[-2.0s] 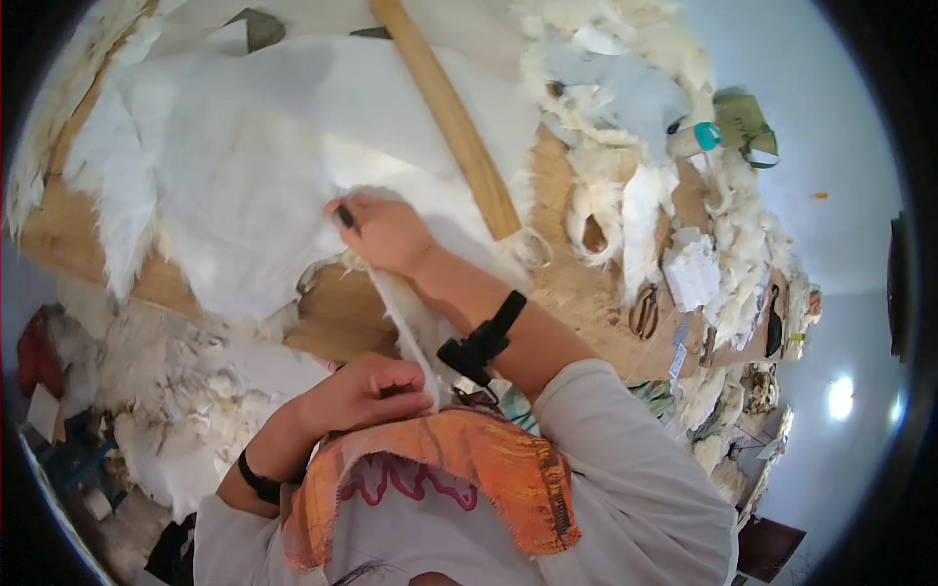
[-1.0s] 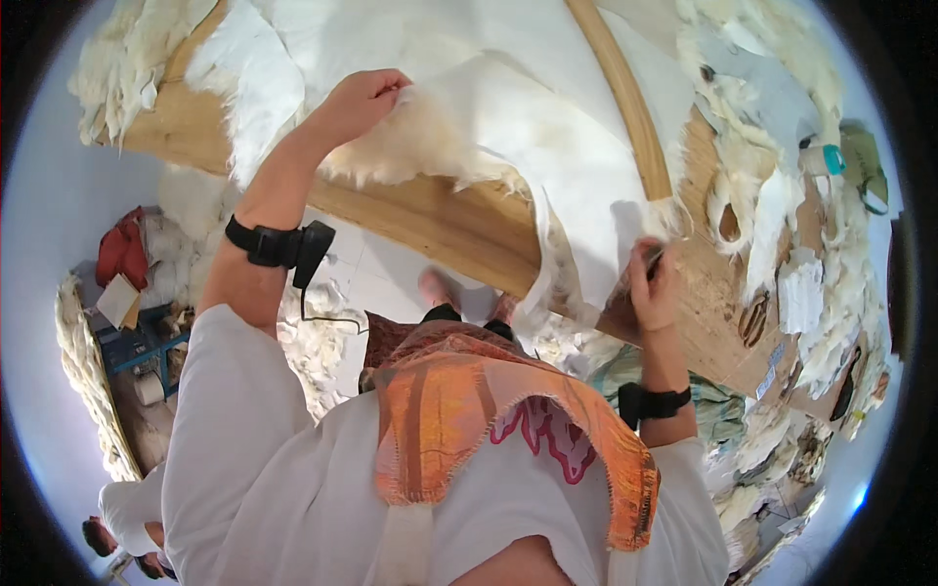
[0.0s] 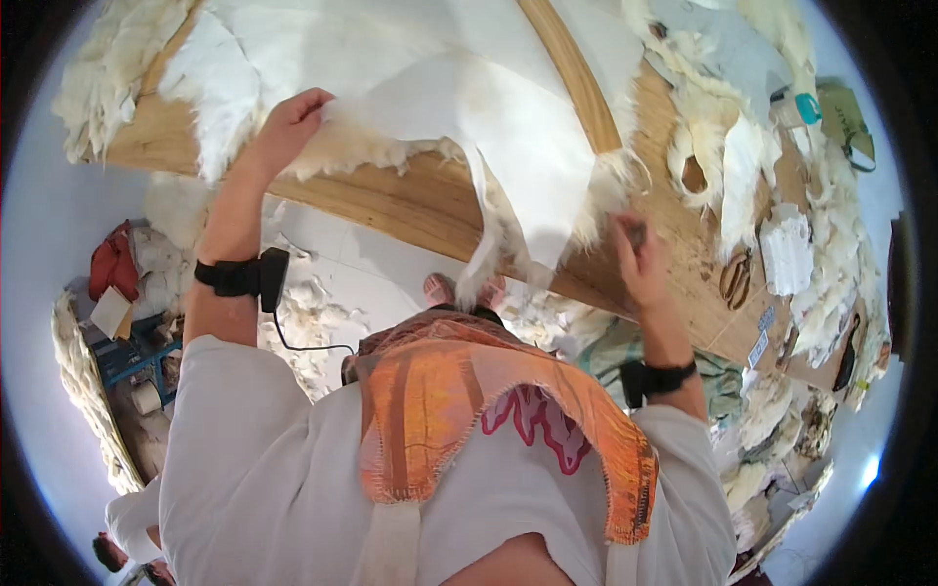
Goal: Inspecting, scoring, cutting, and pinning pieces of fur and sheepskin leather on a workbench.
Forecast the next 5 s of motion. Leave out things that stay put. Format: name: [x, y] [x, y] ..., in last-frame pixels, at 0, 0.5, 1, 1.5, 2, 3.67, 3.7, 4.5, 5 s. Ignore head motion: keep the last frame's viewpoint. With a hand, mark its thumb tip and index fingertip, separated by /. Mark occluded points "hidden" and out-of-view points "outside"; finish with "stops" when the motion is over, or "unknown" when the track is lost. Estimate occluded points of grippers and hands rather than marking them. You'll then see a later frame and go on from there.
metal fur-cutting knife: [635, 234] [644, 236] [629, 235] [623, 36] [325, 144] [408, 108] [410, 103] [416, 89] [424, 95]
large white sheepskin: [396, 70] [403, 57] [380, 81] [380, 95] [341, 81] [354, 117] [353, 117] [295, 77] [295, 77]
narrow sheepskin edge strip: [475, 164] [475, 164] [475, 164] [475, 164] [459, 143] [437, 134] [435, 132] [466, 175] hidden
left hand: [321, 116]/[335, 109] [329, 99]/[339, 96] [344, 148]/[356, 143] [347, 185]/[348, 193] [346, 191]/[358, 204] [321, 202]/[328, 209] [319, 205]/[327, 212] [419, 202]/[415, 195] [277, 366]/[264, 358]
right hand: [627, 235]/[626, 221] [632, 222]/[630, 211] [626, 233]/[623, 219] [614, 3]/[606, 1] [329, 163]/[338, 171] [415, 125]/[428, 125] [418, 122]/[432, 122] [409, 76]/[398, 90] [413, 58]/[407, 91]

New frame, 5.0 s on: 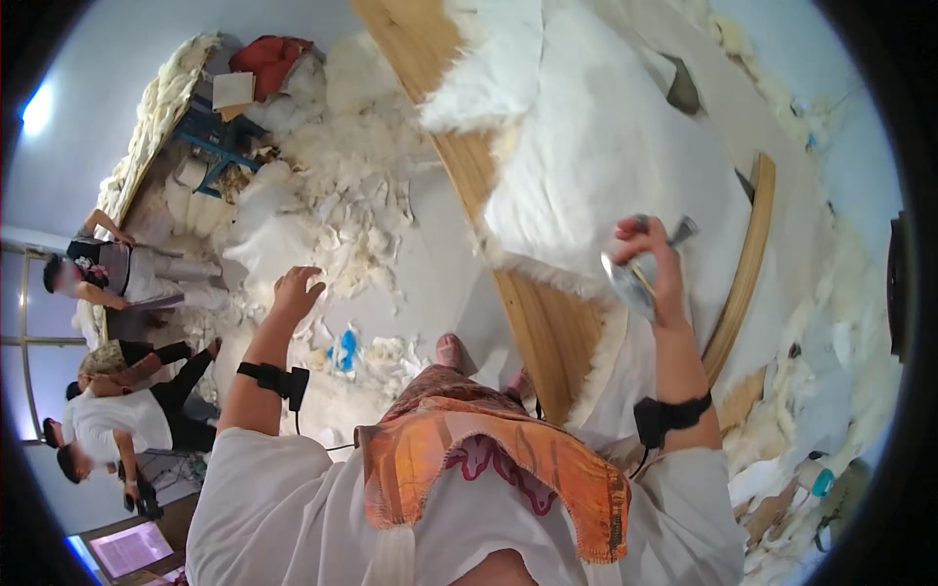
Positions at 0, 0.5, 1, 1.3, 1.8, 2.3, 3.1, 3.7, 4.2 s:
metal fur-cutting knife: [639, 272] [742, 326] [717, 245] [733, 158] [688, 230] stops
long cream fur piece: hidden hidden outside outside outside outside [429, 17] [399, 22] [427, 45]
left hand: [322, 289]/[318, 273] [396, 131]/[405, 109] [446, 26]/[449, 9] outside outside outside [398, 27]/[413, 17] outside [459, 17]/[471, 14]
right hand: [658, 234]/[628, 247] [735, 328]/[758, 314] [709, 262]/[734, 238] [715, 189]/[733, 172] [541, 78]/[549, 61] outside [446, 120]/[464, 95] [500, 81]/[499, 91] [481, 73]/[491, 80]

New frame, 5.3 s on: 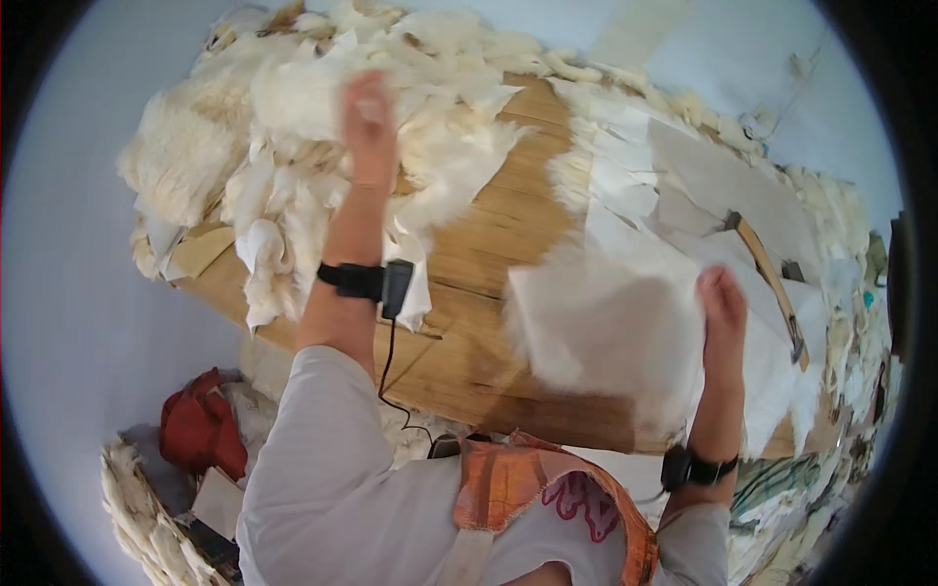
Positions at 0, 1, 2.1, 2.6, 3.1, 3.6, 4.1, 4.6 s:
long cream fur piece: [608, 322] [587, 292] stops
small cream fur piece: [311, 95] [731, 330] [727, 475] [729, 437] [731, 430] [721, 438] [725, 436] [723, 426]
left hand: [382, 111]/[370, 97] [665, 247]/[680, 227] [710, 462]/[701, 458] [682, 454]/[665, 460] [699, 469]/[725, 436] [688, 444]/[678, 442] [693, 459]/[689, 449] [706, 474]/[729, 434]
right hand: [704, 278]/[701, 279] [718, 344]/[722, 321] [750, 444]/[756, 437] [726, 393]/[728, 383] [722, 381]/[726, 371] [730, 363]/[730, 348] [743, 354]/[741, 341] [745, 356]/[746, 347]

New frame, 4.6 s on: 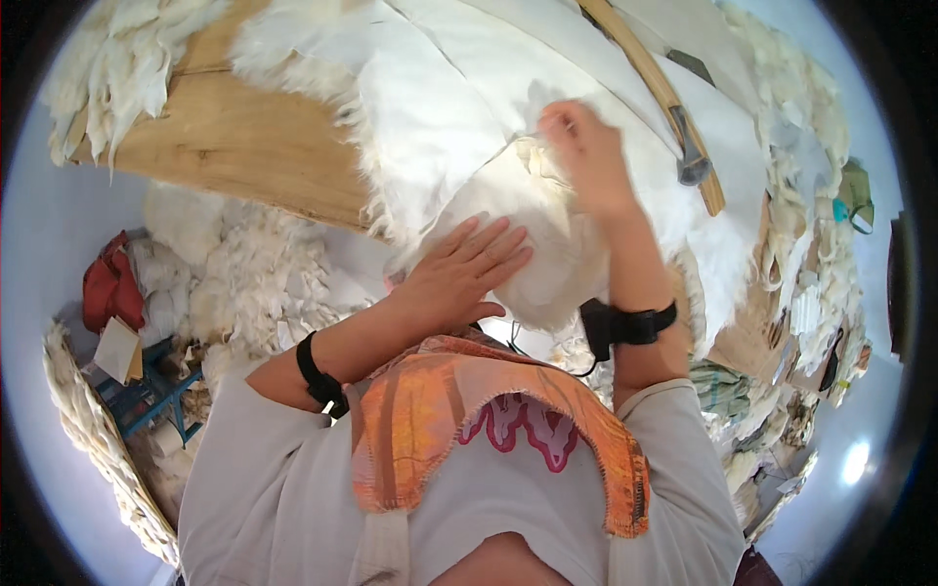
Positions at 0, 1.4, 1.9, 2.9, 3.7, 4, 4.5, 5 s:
metal fur-cutting knife: [689, 151] [471, 173] [478, 179] [468, 163] [489, 177] [500, 172] [480, 196] [477, 185]
small cream fur piece: [520, 234] [544, 237] [541, 238] [537, 245] [538, 257] [540, 257] [530, 260] [530, 264]
left hand: [495, 311]/[528, 249] [509, 197]/[498, 161] [515, 196]/[506, 168] [511, 174]/[503, 184] [531, 217]/[520, 188] [532, 214]/[521, 180] [526, 232]/[519, 197] [529, 213]/[510, 184]
right hand: [558, 127]/[566, 118] [523, 143]/[527, 139] [521, 143]/[521, 137] [521, 146]/[519, 140] [542, 137]/[539, 132] [563, 148]/[568, 134] [538, 197]/[552, 176] [541, 206]/[549, 188]

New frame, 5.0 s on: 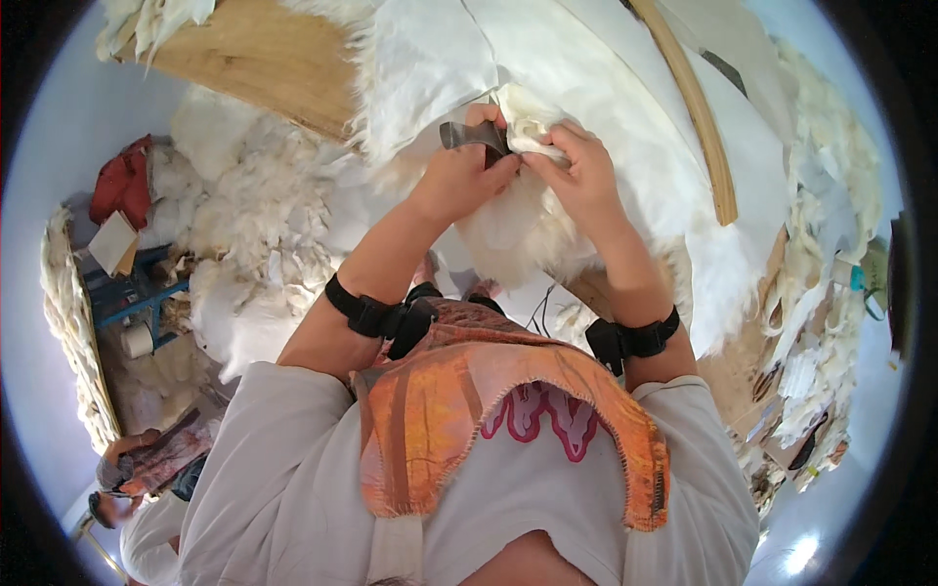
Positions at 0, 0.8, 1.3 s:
metal fur-cutting knife: [478, 138] [492, 173] [490, 180]
small cream fur piece: [506, 217] [498, 228] [480, 155]
left hand: [516, 164]/[502, 131] [520, 210]/[511, 178] [514, 215]/[513, 180]
right hand: [527, 157]/[542, 144] [543, 167]/[560, 158] [704, 179]/[715, 164]

